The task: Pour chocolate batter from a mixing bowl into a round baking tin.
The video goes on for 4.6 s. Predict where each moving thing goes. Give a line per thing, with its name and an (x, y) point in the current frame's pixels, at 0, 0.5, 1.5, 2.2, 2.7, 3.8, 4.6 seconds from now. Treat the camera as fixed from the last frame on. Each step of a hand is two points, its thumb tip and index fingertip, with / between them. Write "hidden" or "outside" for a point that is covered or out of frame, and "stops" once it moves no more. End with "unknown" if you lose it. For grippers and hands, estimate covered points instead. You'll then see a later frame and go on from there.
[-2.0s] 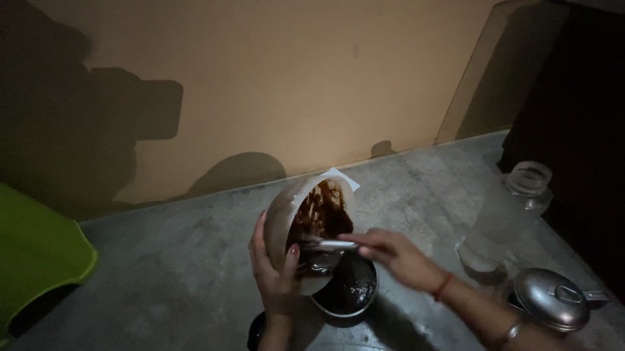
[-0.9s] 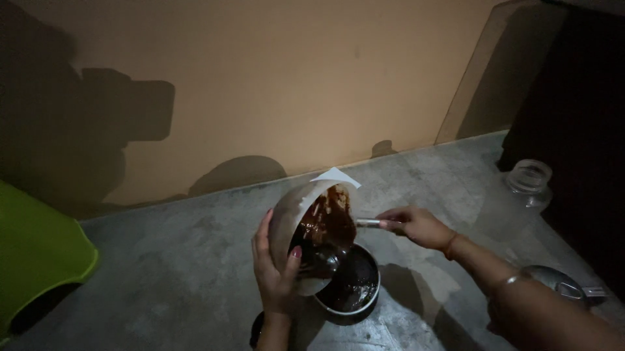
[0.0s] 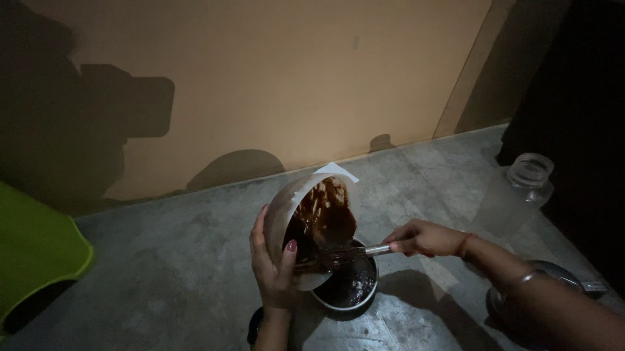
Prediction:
translucent plastic mixing bowl: (310, 229) (301, 231) (278, 235) (291, 242) (296, 237) (312, 249) (315, 245)
metal wire whisk: (367, 251) (380, 253) (376, 245) (370, 264) (305, 246) (331, 236) (336, 235)
left hand: (292, 243)/(264, 209) (285, 239)/(254, 216) (245, 249)/(224, 241) (267, 247)/(244, 241) (269, 237)/(253, 234) (271, 244)/(269, 222) (279, 242)/(269, 223)
right hand: (390, 246)/(385, 249) (406, 250)/(399, 249) (401, 250)/(399, 249) (390, 261)/(389, 258) (336, 263)/(310, 242) (355, 231)/(320, 231) (367, 223)/(347, 223)

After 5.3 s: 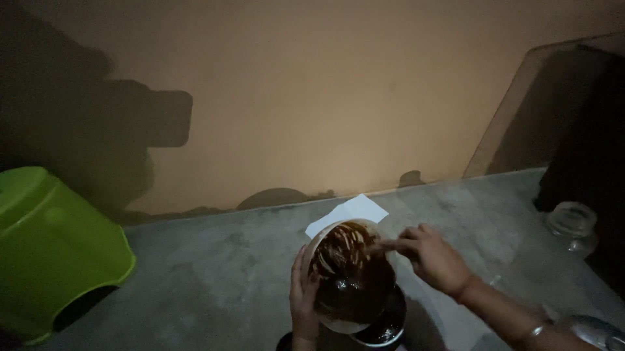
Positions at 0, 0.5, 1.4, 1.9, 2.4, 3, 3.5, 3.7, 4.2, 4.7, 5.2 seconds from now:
translucent plastic mixing bowl: (348, 276) (349, 275) (354, 277) (358, 279) (356, 283) (362, 283) (360, 285) (362, 282) (359, 281) (358, 279) (353, 278)
metal wire whisk: (373, 248) (356, 247) (360, 267) (389, 255) (378, 267) (379, 252) (381, 280) (373, 277) (389, 261) (368, 274) (389, 280)
left hand: (314, 269)/(302, 249) (312, 271)/(305, 248) (308, 272)/(315, 249) (311, 273)/(313, 250) (314, 274)/(312, 253) (319, 274)/(317, 249) (322, 272)/(319, 249) (336, 277)/(322, 244) (339, 281)/(318, 247) (340, 279)/(319, 246) (331, 278)/(313, 246)
right hand: (403, 250)/(381, 241) (401, 262)/(374, 249) (405, 287)/(368, 259) (412, 274)/(385, 254) (405, 275)/(378, 259) (411, 265)/(391, 257) (417, 283)/(384, 274) (412, 280)/(385, 266) (426, 278)/(409, 268) (403, 286)/(388, 271) (426, 278)/(414, 268)

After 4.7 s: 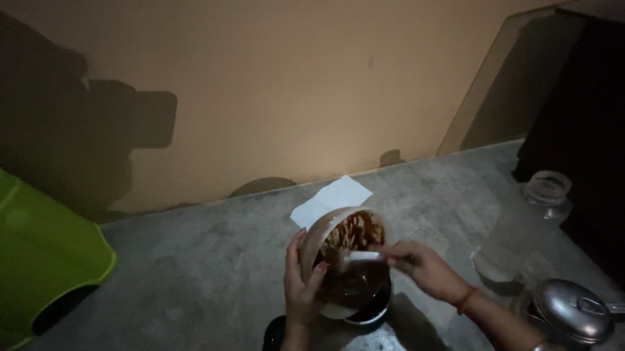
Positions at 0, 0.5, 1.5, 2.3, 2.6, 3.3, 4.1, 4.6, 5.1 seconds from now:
translucent plastic mixing bowl: (343, 261) (337, 261) (324, 252) (324, 251) (323, 252) (321, 251) (320, 251) (323, 255) (328, 253)
metal wire whisk: (353, 255) (375, 260) (354, 278) (357, 297) (345, 305) (366, 287) (379, 277) (368, 261) (375, 250)
left hand: (324, 263)/(302, 231) (315, 263)/(295, 232) (319, 261)/(284, 231) (323, 268)/(284, 242) stops
right hand: (388, 264)/(373, 250) (410, 255)/(399, 245) (392, 286)/(380, 273) (381, 326)/(375, 302) (376, 329)/(368, 309) (394, 317)/(382, 291) (403, 302)/(396, 283) (400, 279)/(387, 262) (410, 253)/(395, 239)

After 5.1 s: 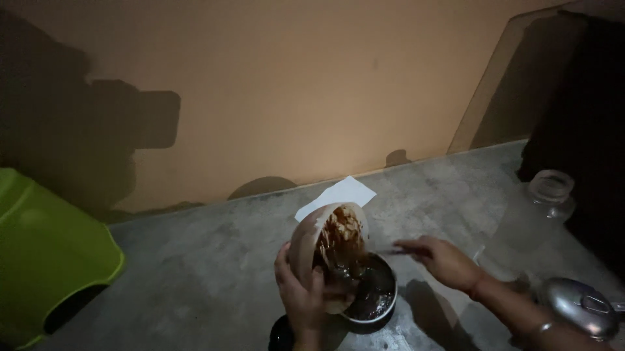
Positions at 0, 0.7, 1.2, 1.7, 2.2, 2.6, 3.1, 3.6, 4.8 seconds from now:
translucent plastic mixing bowl: (330, 255) (329, 258) (334, 259) (341, 263) (343, 265) (347, 265) (349, 263) (347, 261) (327, 254)
metal wire whisk: (378, 253) (363, 273) (347, 260) (350, 247) (365, 264) (370, 255) (362, 240) (379, 258) (369, 249)
left hand: (318, 264)/(285, 244) (297, 260)/(282, 243) (293, 263)/(284, 242) (306, 262)/(294, 241) (312, 258)/(296, 237) (316, 263)/(301, 238) (324, 261)/(307, 235) (333, 272)/(313, 234) (320, 268)/(289, 241)
right hand: (413, 256)/(398, 242) (387, 271)/(365, 262) (390, 272)/(360, 254) (387, 270)/(367, 247) (397, 267)/(370, 254) (400, 262)/(373, 250) (396, 249)/(376, 236) (408, 253)/(393, 246) (398, 254)/(381, 246)

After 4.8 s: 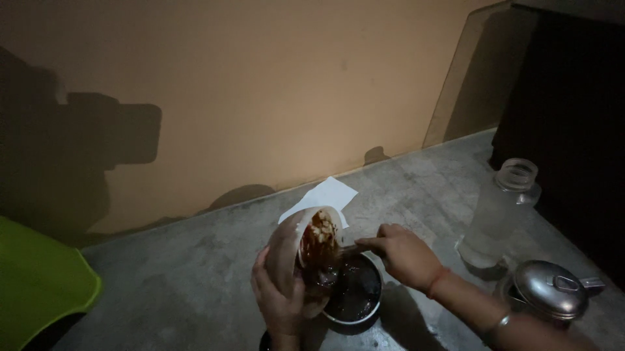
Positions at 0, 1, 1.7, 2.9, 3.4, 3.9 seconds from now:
metal wire whisk: (347, 250) (326, 305) (320, 303) (326, 305) (328, 296) (327, 297)
left hand: (298, 274)/(265, 248) (291, 287)/(260, 269) (287, 276)/(277, 251) (303, 273)/(295, 247) (300, 274)/(297, 244) (303, 272)/(297, 242)
right hand: (376, 252)/(358, 245) (350, 338)/(343, 313) (333, 329)/(329, 308) (340, 332)/(342, 301) (348, 324)/(343, 296) (351, 323)/(340, 296)

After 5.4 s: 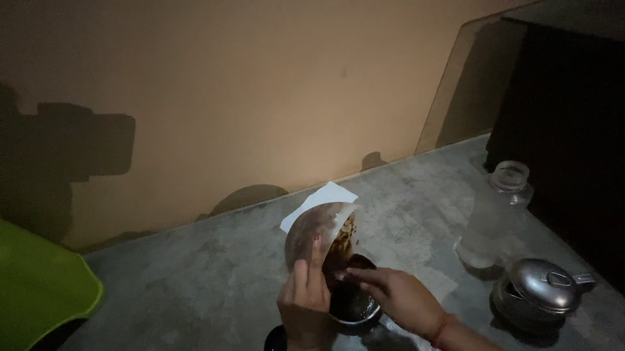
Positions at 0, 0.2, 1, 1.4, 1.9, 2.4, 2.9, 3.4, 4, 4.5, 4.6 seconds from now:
translucent plastic mixing bowl: (319, 245) (315, 244) (318, 245) (323, 235) (318, 239) (320, 245) (320, 246) (301, 246) (279, 251) (282, 273) (289, 274)
metal wire whisk: (340, 275) (365, 277) (359, 235) (375, 249) (350, 272) (381, 275) (377, 283) (395, 287) (389, 295) (396, 285) (402, 275)
left hand: (317, 269)/(314, 239) (313, 268)/(311, 237) (313, 270)/(315, 238) (310, 265)/(315, 234) (310, 267)/(312, 233) (308, 269)/(312, 235) (313, 270)/(311, 239) (279, 271)/(269, 242) (244, 280)/(226, 254) (250, 317)/(225, 305) (257, 321)/(244, 313)
right hand: (365, 285)/(350, 267) (384, 288)/(374, 276) (391, 264)/(371, 236) (410, 271)/(392, 253) (387, 289)/(362, 266) (427, 290)/(419, 280) (405, 294)/(389, 281) (421, 306)/(415, 297) (421, 310)/(416, 302) (422, 294)/(419, 284) (437, 276)/(427, 273)

